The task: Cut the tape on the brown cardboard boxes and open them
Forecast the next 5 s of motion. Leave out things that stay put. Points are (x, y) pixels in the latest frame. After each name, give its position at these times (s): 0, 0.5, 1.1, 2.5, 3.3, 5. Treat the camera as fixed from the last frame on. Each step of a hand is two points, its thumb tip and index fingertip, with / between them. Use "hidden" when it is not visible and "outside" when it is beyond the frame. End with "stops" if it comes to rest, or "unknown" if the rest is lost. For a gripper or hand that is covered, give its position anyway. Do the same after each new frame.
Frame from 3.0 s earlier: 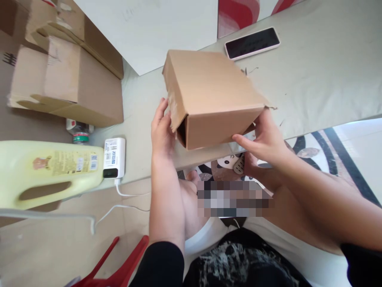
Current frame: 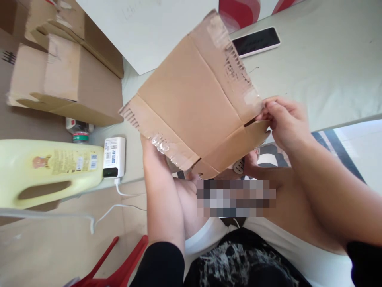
brown cardboard box: (194, 102) (212, 129) (202, 110) outside hidden hidden
brown cardboard box: (72, 81) (72, 81) (72, 81) (72, 81) (72, 81) (201, 121)
right hand: (265, 105)/(257, 110) (257, 113)/(250, 114) (282, 89)/(282, 79) outside (105, 114)/(76, 94) (237, 121)/(243, 81)

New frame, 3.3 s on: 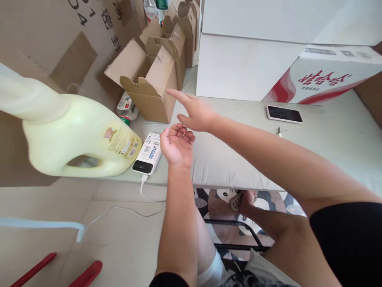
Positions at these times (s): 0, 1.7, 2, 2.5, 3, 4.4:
brown cardboard box: (149, 84) (242, 149) (235, 157) (235, 157) (226, 105) (228, 143)
left hand: (166, 126)/(179, 127) (232, 129)/(234, 133) (233, 128)/(227, 126) (220, 130)/(228, 127) (212, 125)/(218, 125) (234, 135)/(229, 119)
right hand: (184, 114)/(171, 91) (302, 163)/(308, 138) (316, 174)/(287, 162) (311, 168)/(286, 154) (299, 168)/(273, 145) (290, 177)/(280, 167)

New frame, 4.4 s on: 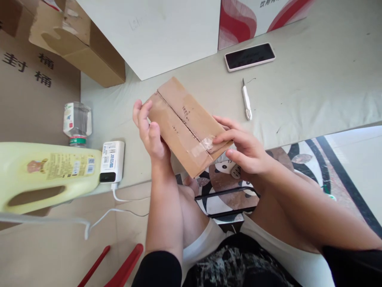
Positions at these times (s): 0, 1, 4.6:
brown cardboard box: (185, 126) (188, 124) (180, 114)
left hand: (157, 123)/(154, 105) (160, 120)/(160, 113) unknown
right hand: (224, 153)/(214, 144) (249, 116)/(240, 103) (218, 144)/(208, 133)

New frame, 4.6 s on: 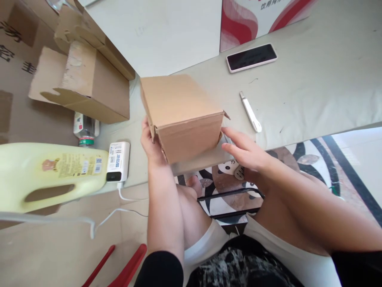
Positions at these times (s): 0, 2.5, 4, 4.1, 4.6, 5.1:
brown cardboard box: (182, 116) (184, 120) outside stops
right hand: (220, 144)/(210, 133) (245, 113)/(256, 96) outside (374, 0)/outside (227, 72)/(223, 69) (68, 147)/(66, 146)

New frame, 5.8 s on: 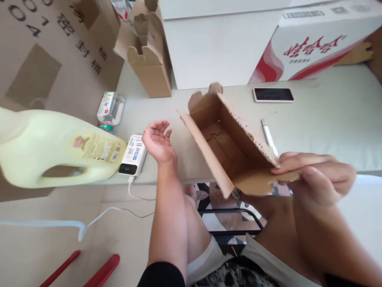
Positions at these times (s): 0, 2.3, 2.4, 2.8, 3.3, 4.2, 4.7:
brown cardboard box: (230, 143) (228, 108) (238, 95) (231, 88) (222, 125) (214, 126) (212, 124)
left hand: (140, 128)/(158, 124) (192, 121)/(196, 116) (201, 119)/(207, 120) (213, 123)/(222, 130) (209, 123)/(205, 123) (219, 118)/(210, 115) (218, 124)/(208, 114)
right hand: (298, 162)/(281, 181) (283, 139)/(255, 136) (280, 146)/(260, 130) (289, 153)/(277, 128) (270, 165)/(260, 152) (306, 171)/(280, 169) unknown

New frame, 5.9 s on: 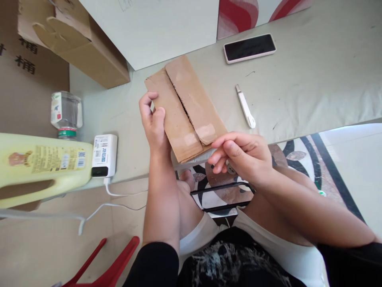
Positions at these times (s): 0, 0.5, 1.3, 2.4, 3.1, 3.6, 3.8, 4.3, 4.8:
brown cardboard box: (186, 108) (187, 109) (182, 110) (199, 100) stops
white utility knife: (245, 107) (245, 107) (231, 117) (296, 129) (242, 174) (241, 171) (241, 167) (262, 170) (261, 118)
left hand: (160, 103)/(156, 98) (158, 102)/(156, 99) (156, 110)/(155, 107) (183, 114)/(185, 110) (183, 120)/(184, 111) (183, 119)/(186, 109) (183, 119)/(186, 110) (185, 119)/(185, 110) (182, 119)/(183, 111)

